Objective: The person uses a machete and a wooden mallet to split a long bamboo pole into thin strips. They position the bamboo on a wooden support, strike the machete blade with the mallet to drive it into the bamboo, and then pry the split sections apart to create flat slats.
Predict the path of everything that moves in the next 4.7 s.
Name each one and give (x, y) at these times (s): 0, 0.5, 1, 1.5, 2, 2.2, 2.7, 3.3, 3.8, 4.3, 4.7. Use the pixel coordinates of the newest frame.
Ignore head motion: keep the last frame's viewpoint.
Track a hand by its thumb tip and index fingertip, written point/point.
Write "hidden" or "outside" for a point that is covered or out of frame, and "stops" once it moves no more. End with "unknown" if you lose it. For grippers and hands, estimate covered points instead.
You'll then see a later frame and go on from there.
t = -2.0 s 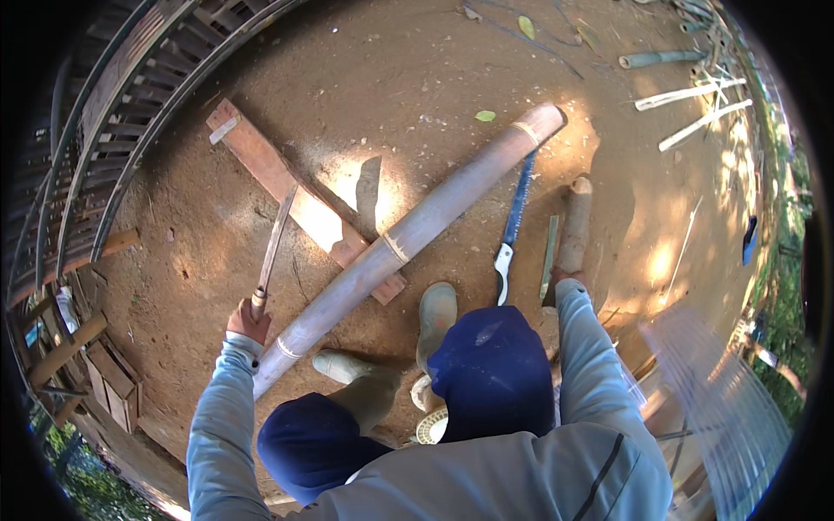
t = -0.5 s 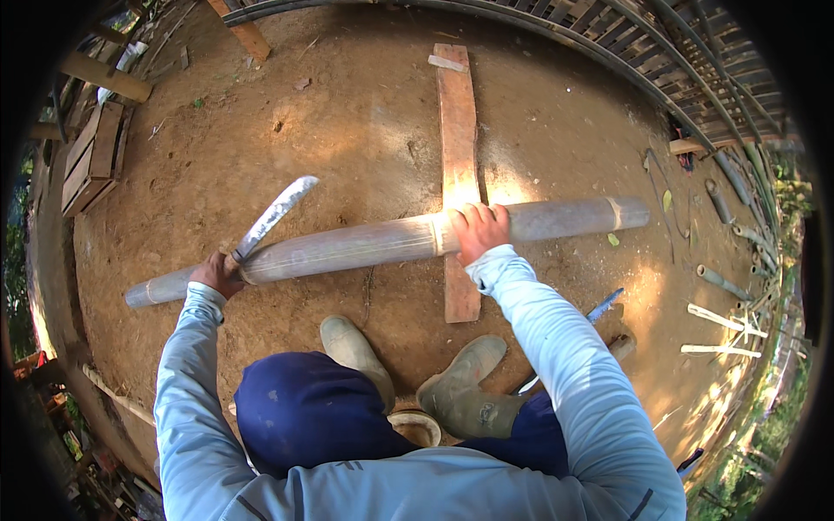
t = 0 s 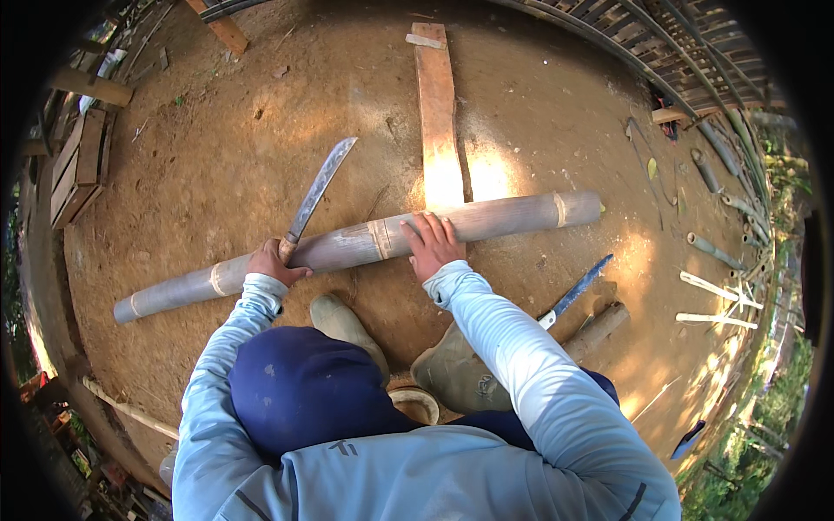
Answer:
long thick bamboo pole: (345, 247) (346, 258) (358, 253) (347, 253) (350, 255) (347, 259) (349, 255) (343, 248) (347, 255) (335, 248) (312, 242)
machete with wooden handle: (310, 202) (321, 209) (332, 214) (317, 216) (323, 220) (320, 226) (325, 219) (320, 215) (324, 212) (313, 201) (328, 196)
left hand: (306, 272)/(279, 246) (304, 275)/(279, 252) (302, 265)/(283, 254) (303, 268)/(280, 261) (305, 281)/(281, 266) (305, 288)/(282, 271) (306, 284)/(280, 265) (301, 273)/(278, 259) (303, 272)/(279, 253) (296, 266)/(275, 254) (303, 261)/(282, 253)
right hand: (418, 251)/(407, 220) (485, 282)/(506, 247) (591, 346)/(616, 313) (575, 356)/(584, 333) (581, 349)/(589, 330) (576, 351)/(584, 331) (590, 346)/(592, 328) (527, 331)/(534, 295) (462, 244)/(455, 217) (465, 234)/(456, 198) (399, 218)/(385, 196)

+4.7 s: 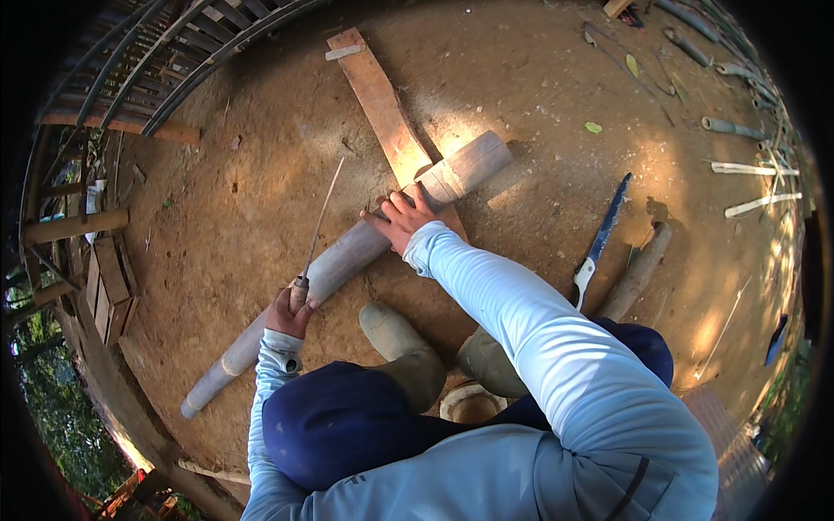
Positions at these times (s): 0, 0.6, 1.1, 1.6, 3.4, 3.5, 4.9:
long thick bamboo pole: (319, 280) (326, 271) (330, 264) (333, 261) (348, 265) (329, 277) (329, 277)
machete with wooden handle: (317, 234) (378, 236) (381, 235) (377, 229) (379, 221) (378, 221) (381, 263)
left hand: (316, 301)/(297, 300) (350, 302)/(332, 291) (350, 291)/(334, 277) (345, 281)/(330, 261) (343, 273)/(322, 266) (341, 273)/(321, 266) (340, 309)/(324, 292)
right hand: (390, 227)/(370, 212) (470, 196)/(475, 147) (472, 198)/(476, 153) (473, 198)/(479, 152) (499, 204)/(494, 156) (508, 204)/(503, 155) (642, 221)/(661, 215)

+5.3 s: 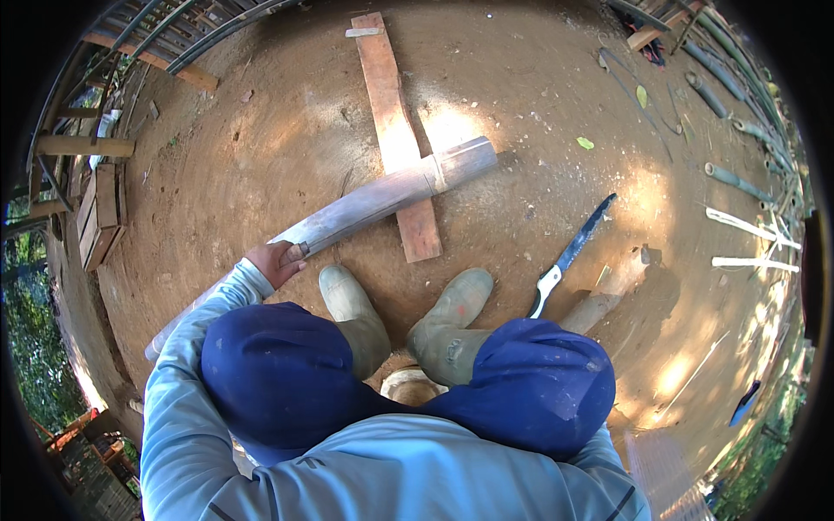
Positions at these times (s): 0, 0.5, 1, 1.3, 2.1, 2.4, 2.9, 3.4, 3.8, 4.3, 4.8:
machete with wooden handle: (347, 229) (358, 218) (362, 216) (361, 214) (363, 216) (364, 214) (364, 215) (359, 214) (370, 214) (361, 216) (338, 183)
wooden log mallet: (599, 301) (588, 337) (582, 373) (565, 381) (550, 385) (551, 385) (554, 377) (622, 336) (347, 358) (163, 419) (373, 245)
left hand: (304, 266)/(292, 251) (318, 258)/(303, 241) (324, 253)/(309, 235) (323, 252)/(309, 234) (327, 253)/(314, 233) (327, 252)/(313, 231) (326, 250)/(312, 234) (322, 250)/(308, 236) (330, 250)/(315, 238) (330, 249)/(315, 238) (317, 223)/(300, 219)
right hand: (582, 281)/(608, 269) (549, 312)/(575, 291) (550, 325)/(576, 304) (550, 329)/(576, 309) (554, 344)/(579, 324) (557, 349)/(581, 330) (564, 358)/(588, 340) (622, 353)/(644, 326) (480, 325)/(499, 286) (457, 297)/(490, 252) (468, 279)/(496, 249)

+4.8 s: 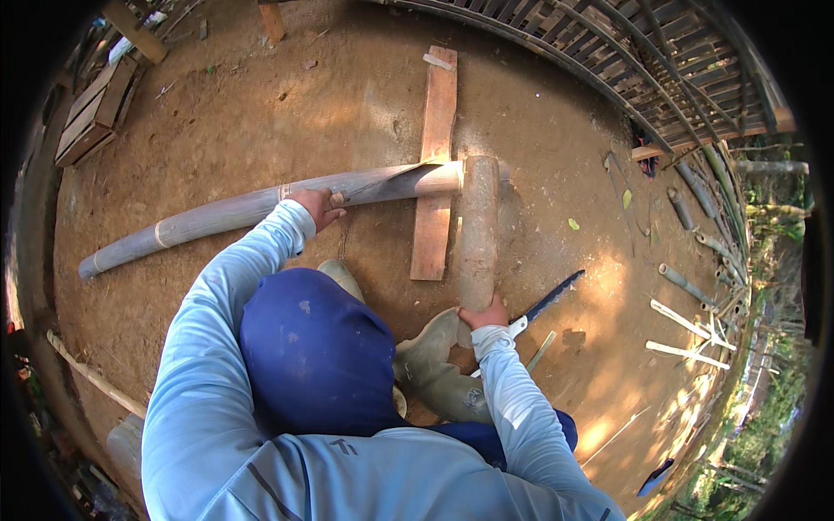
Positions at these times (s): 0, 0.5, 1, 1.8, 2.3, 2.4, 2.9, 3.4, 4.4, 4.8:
machete with wooden handle: (378, 182) (378, 167) (355, 182) (302, 182) (341, 132) (369, 142) (397, 175) (393, 166) (398, 188) (398, 187)
wooden log mallet: (478, 247) (489, 227) (489, 245) (491, 267) (491, 269) (494, 272) (499, 282) (503, 280) (501, 295) (501, 295)
left hand: (345, 212)/(325, 201) (345, 200)/(328, 182) (329, 220)/(310, 215) (282, 247)/(260, 242) (311, 196)/(290, 190) (329, 194)/(309, 184) (353, 186)/(344, 169) (350, 182)/(338, 174) (354, 198)/(340, 179) (353, 196)/(341, 177)
right hand: (460, 307)/(487, 288) (470, 285)/(490, 272) (473, 307)/(503, 287) (479, 325)/(507, 305) (480, 334)/(505, 313) (479, 337)/(503, 318) (482, 346)/(498, 320) (491, 346)/(509, 324) (492, 353)/(503, 335) (495, 354)/(501, 336)

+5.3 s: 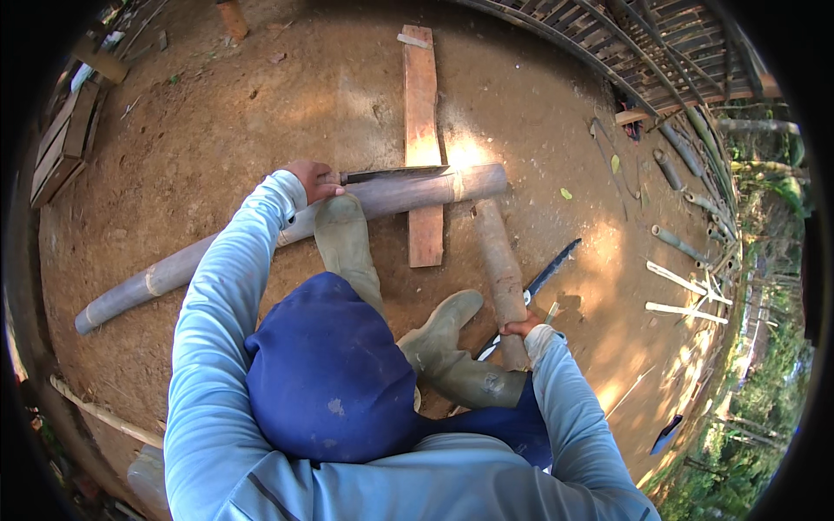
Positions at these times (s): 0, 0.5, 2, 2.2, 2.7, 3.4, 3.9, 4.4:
wooden log mallet: (503, 275) (504, 275) (485, 212) (486, 219) (485, 231) (457, 210) (627, 126) (460, 213)
right hand: (503, 329)/(505, 314) (501, 320)/(497, 316) (471, 284)/(494, 255) (471, 286)/(492, 262) (471, 297)/(489, 275) (454, 264)/(474, 238) (562, 212)/(596, 172) (455, 279)/(469, 250)

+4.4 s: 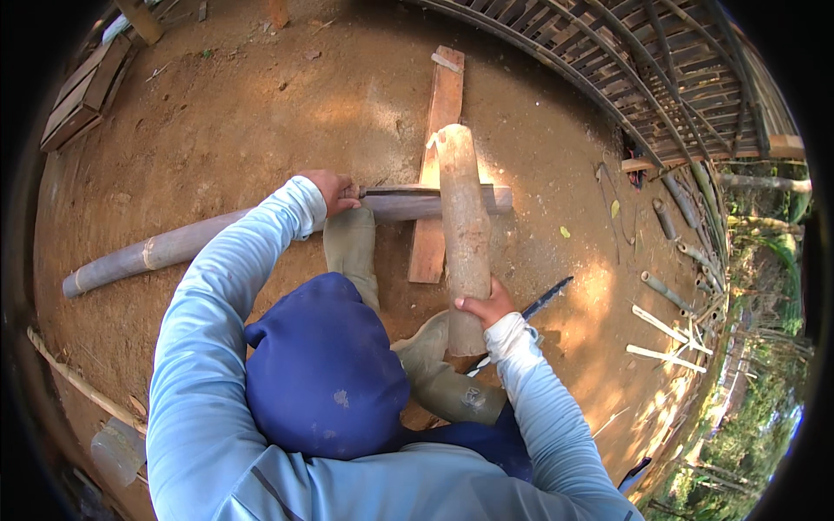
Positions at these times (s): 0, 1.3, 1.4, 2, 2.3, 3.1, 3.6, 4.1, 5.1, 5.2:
long thick bamboo pole: (248, 224) (248, 224) (248, 224) (248, 224) (248, 224) (248, 224) (318, 212) (323, 208) (360, 209) (362, 209)
machete with wooden handle: (397, 191) (396, 188) (395, 190) (396, 187) (401, 187) (394, 186) (380, 184) (383, 191) (470, 219) (484, 221)
wooden log mallet: (467, 237) (674, 240) (665, 250) (615, 201) (575, 214) (545, 272) (507, 283) (522, 268) stops
left hand: (353, 207)/(339, 191) (350, 207)/(335, 192) (351, 206)/(336, 192) (353, 204)/(338, 188) (354, 204)/(338, 189) (348, 201)/(334, 181) (311, 201)/(306, 177) (313, 210)/(308, 191) (330, 236)/(337, 200) (329, 236)/(337, 200)
right hand: (454, 300)/(469, 274) (614, 264)/(642, 221) (567, 260)/(606, 230) (553, 278)/(579, 245) (477, 274)/(510, 247) (509, 306)/(529, 295) (472, 319)/(503, 300) (396, 271)/(408, 257) (479, 201)/(473, 207) (494, 202)/(489, 208)

